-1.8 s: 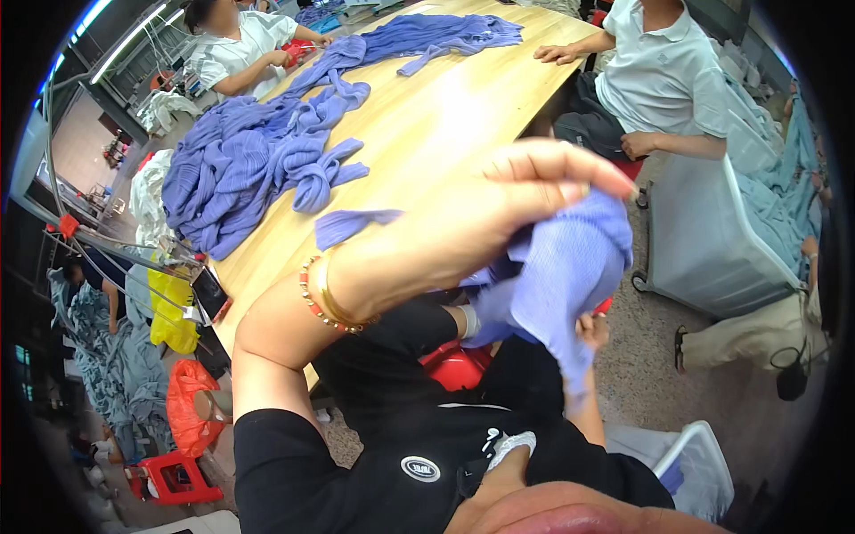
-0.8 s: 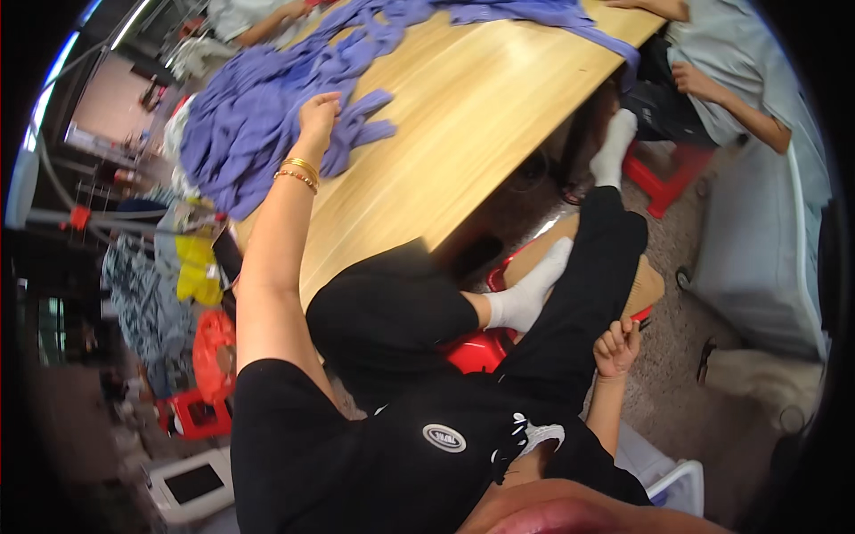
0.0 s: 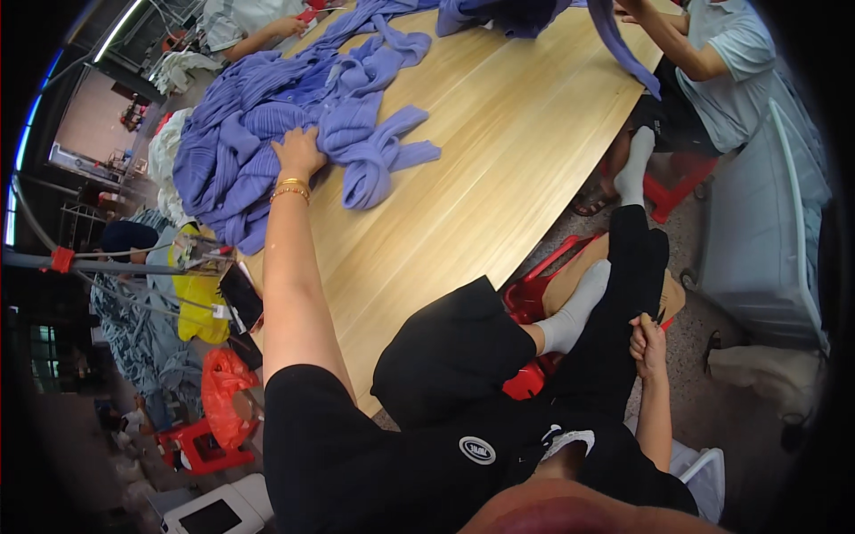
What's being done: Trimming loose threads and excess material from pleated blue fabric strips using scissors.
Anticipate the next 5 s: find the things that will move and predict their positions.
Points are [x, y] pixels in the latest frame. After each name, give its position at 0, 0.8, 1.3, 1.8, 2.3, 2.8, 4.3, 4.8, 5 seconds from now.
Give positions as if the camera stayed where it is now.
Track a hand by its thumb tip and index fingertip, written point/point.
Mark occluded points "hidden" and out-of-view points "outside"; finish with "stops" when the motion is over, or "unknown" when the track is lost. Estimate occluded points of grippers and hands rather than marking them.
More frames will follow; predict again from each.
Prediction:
blue pleated knit garment: [354, 140] [360, 180] [356, 195] [373, 213] stops
thread snips: [655, 322] [665, 308] [665, 303] [660, 305] [661, 301] stops
left hand: [318, 156]/[315, 132] [299, 200]/[303, 191] [296, 152]/[299, 148] [462, 67]/[463, 47] [407, 109]/[405, 84] [345, 139]/[336, 114] [361, 99]/[365, 71] [434, 35]/outside [408, 46]/[389, 5]
right hand: [647, 314]/[634, 324] [658, 300]/[645, 310] [657, 298]/[644, 309] [648, 301]/[637, 310] [650, 297]/[637, 308] stops

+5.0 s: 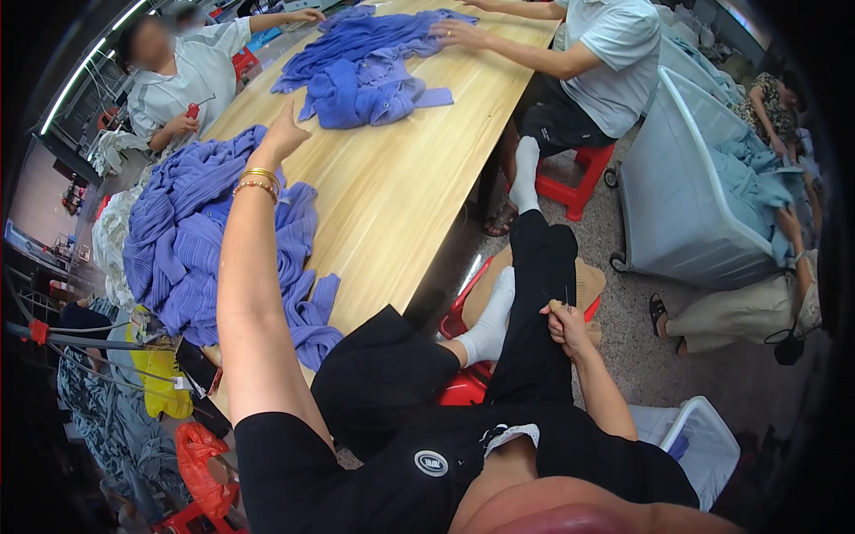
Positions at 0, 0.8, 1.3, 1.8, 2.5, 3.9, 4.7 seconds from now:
blue pleated garment with buttonholes: [174, 207] [174, 207] [174, 207] [186, 229] [283, 298] [272, 283] [293, 275]
thread snips: [565, 302] [565, 301] [576, 299] [572, 298] [577, 302] [571, 306] [534, 295]
left hand: [303, 132]/[285, 94] [278, 176]/[271, 155] [192, 210]/[183, 183] [187, 226]/[172, 228] [375, 342]/[375, 303] [192, 238]/[173, 227] [236, 181]/[234, 188]
right hand: [553, 302]/[544, 313] [554, 302]/[546, 313] [565, 300]/[556, 311] [561, 298]/[552, 309] [563, 301]/[552, 310] [558, 304]/[549, 313] [514, 308]/[510, 294]

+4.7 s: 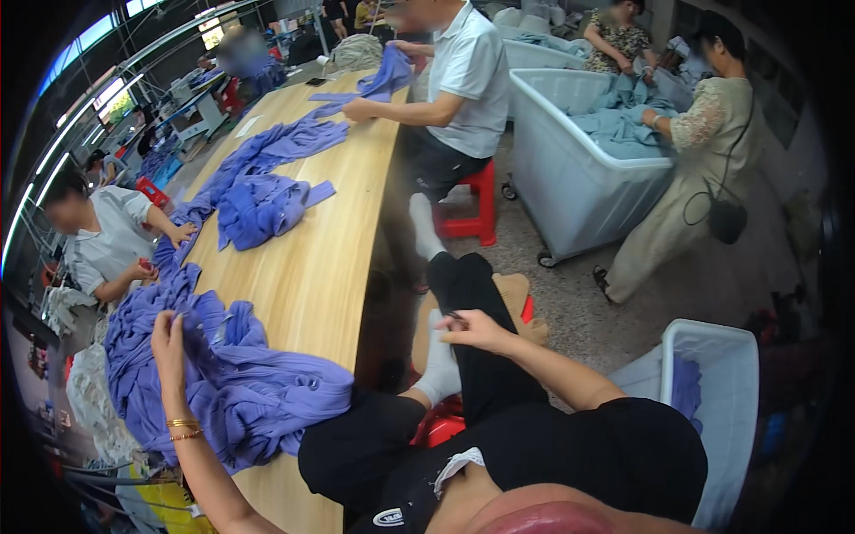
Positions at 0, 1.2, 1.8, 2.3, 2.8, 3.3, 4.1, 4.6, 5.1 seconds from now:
blue pleated garment with buttonholes: [247, 380] [227, 403] [247, 323] [274, 391] [356, 410] [331, 440] [330, 456] [324, 461] [326, 461]
thread snips: [454, 319] [248, 302] [413, 45] hidden hidden hidden [326, 463] [324, 471] [326, 451]
left hand: [175, 316]/[176, 323] [302, 382]/[256, 369] [227, 425]/[207, 405] [216, 478]/[202, 457] [311, 490]/[310, 477] [329, 481]/[310, 476] [319, 483]/[312, 479] [316, 485]/[310, 480] [329, 484]/[308, 484]
right hand: [442, 338]/[435, 328] [222, 324]/[242, 367] [436, 20]/[395, 26] [499, 84]/[505, 94] [476, 236]/[478, 246] [410, 316]/[397, 314] [345, 465]/[312, 454] [337, 470]/[311, 464] [333, 453]/[311, 444]

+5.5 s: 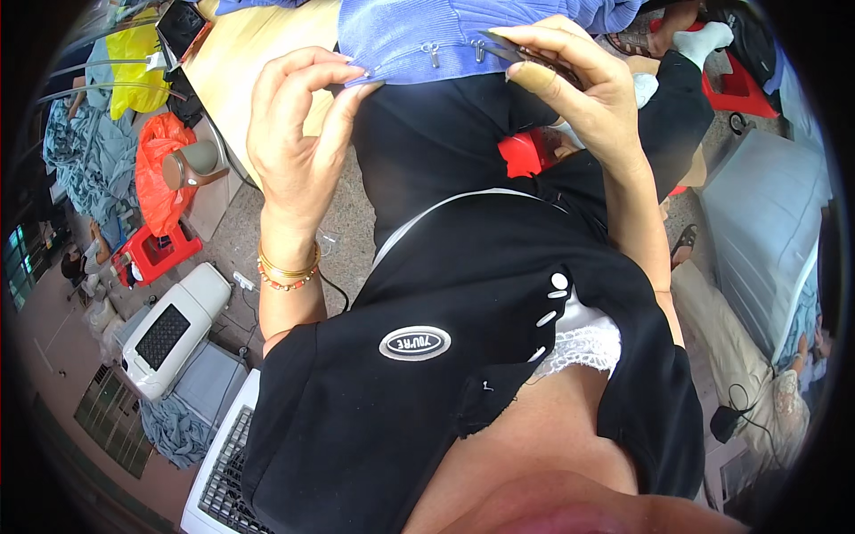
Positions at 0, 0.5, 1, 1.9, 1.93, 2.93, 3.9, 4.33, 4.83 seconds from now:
blue pleated garment with buttonholes: [448, 37] [422, 52] [439, 44] [419, 62] [420, 62] [418, 61] [449, 44] [450, 34] [438, 30]
thread snips: [524, 55] [487, 73] [499, 73] [472, 81] [473, 80] [470, 87] [530, 68] [510, 73] [472, 63]
left hand: [361, 87]/[347, 71] [320, 104]/[308, 76] [389, 85]/[382, 58] [393, 116]/[382, 104] [394, 118]/[382, 105] [432, 130]/[421, 120] [309, 76]/[311, 59] [351, 67]/[329, 42] [365, 62]/[358, 58]
right hand: [518, 74]/[502, 36] [489, 97]/[467, 54] [495, 98]/[476, 52] [483, 105]/[467, 42] [483, 105]/[467, 44] [491, 97]/[477, 53] [508, 86]/[506, 40] [491, 97]/[484, 51] [478, 87]/[453, 34]

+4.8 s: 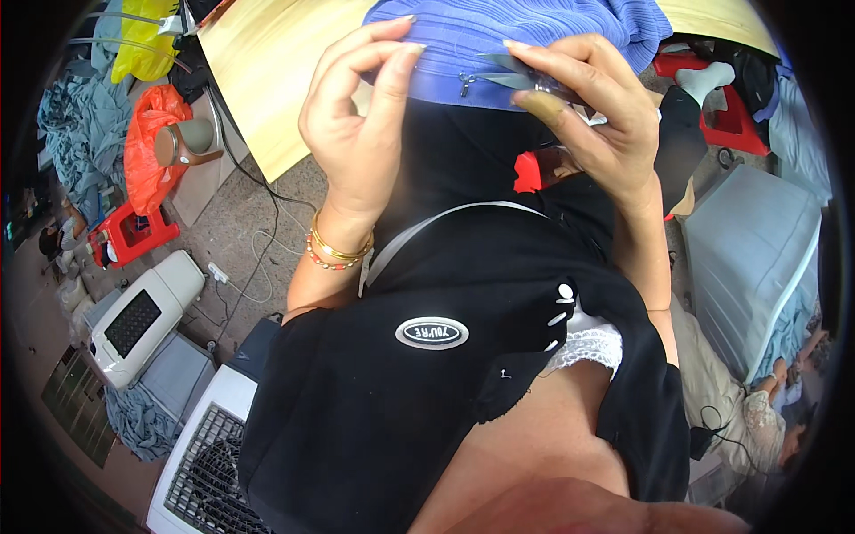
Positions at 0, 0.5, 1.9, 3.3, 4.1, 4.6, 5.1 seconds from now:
blue pleated garment with buttonholes: [488, 40] [456, 43] [495, 58] [495, 58] [495, 58] [469, 47] [479, 58]
thread snips: [526, 77] [448, 64] [571, 99] [615, 108] [533, 91] [527, 85] [566, 97]
left hand: [415, 56]/[410, 51] [366, 54]/[386, 38] [458, 67]/[459, 28] [488, 85]/[505, 53] [469, 69]/[485, 51] [467, 63]/[481, 56] [468, 64]/[472, 55]
right hand: [524, 101]/[517, 47] [471, 87]/[457, 39] [556, 117]/[555, 73] [583, 110]/[595, 70] [533, 99]/[534, 60] [533, 91]/[537, 61] [555, 112]/[565, 78]

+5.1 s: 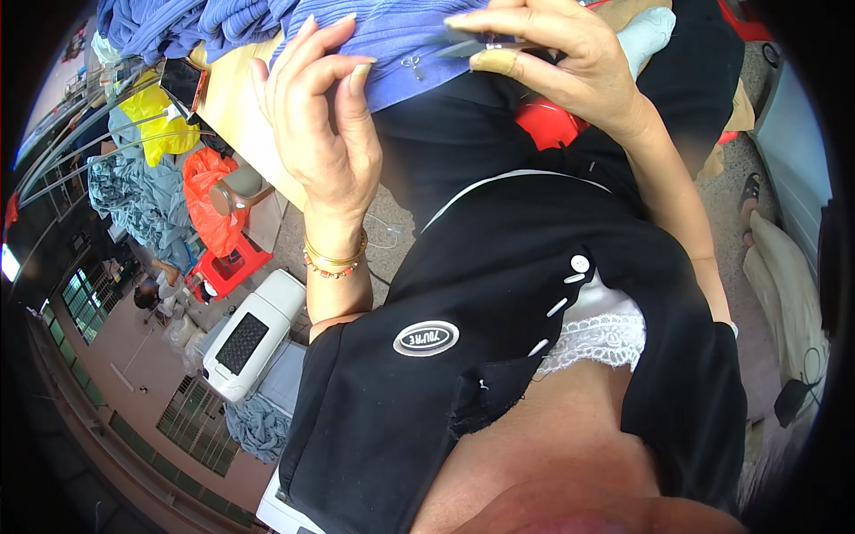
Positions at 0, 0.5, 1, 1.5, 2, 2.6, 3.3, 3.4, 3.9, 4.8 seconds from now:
blue pleated garment with buttonholes: [401, 43] [395, 46] [398, 47] [389, 36] [360, 39] [343, 56] [340, 60] [338, 66] [374, 44] [374, 39]
thread snips: [488, 43] [518, 7] outside outside outside [345, 65] [301, 95] [282, 103] outside [405, 52]
left hand: [371, 66]/[367, 56] [324, 74]/[280, 54] [307, 102]/[288, 73] [292, 94]/[276, 74] [345, 78]/[327, 72] [301, 92]/[307, 73] [301, 92]/[305, 73] [293, 94]/[297, 75] [350, 82]/[334, 73] [369, 84]/[351, 78]
right hand: [487, 66]/[470, 24] [500, 29]/outside outside outside [414, 18]/outside [376, 77]/[330, 39] [329, 94]/[284, 72] [312, 97]/[267, 83] [467, 14]/outside [428, 62]/[383, 26]

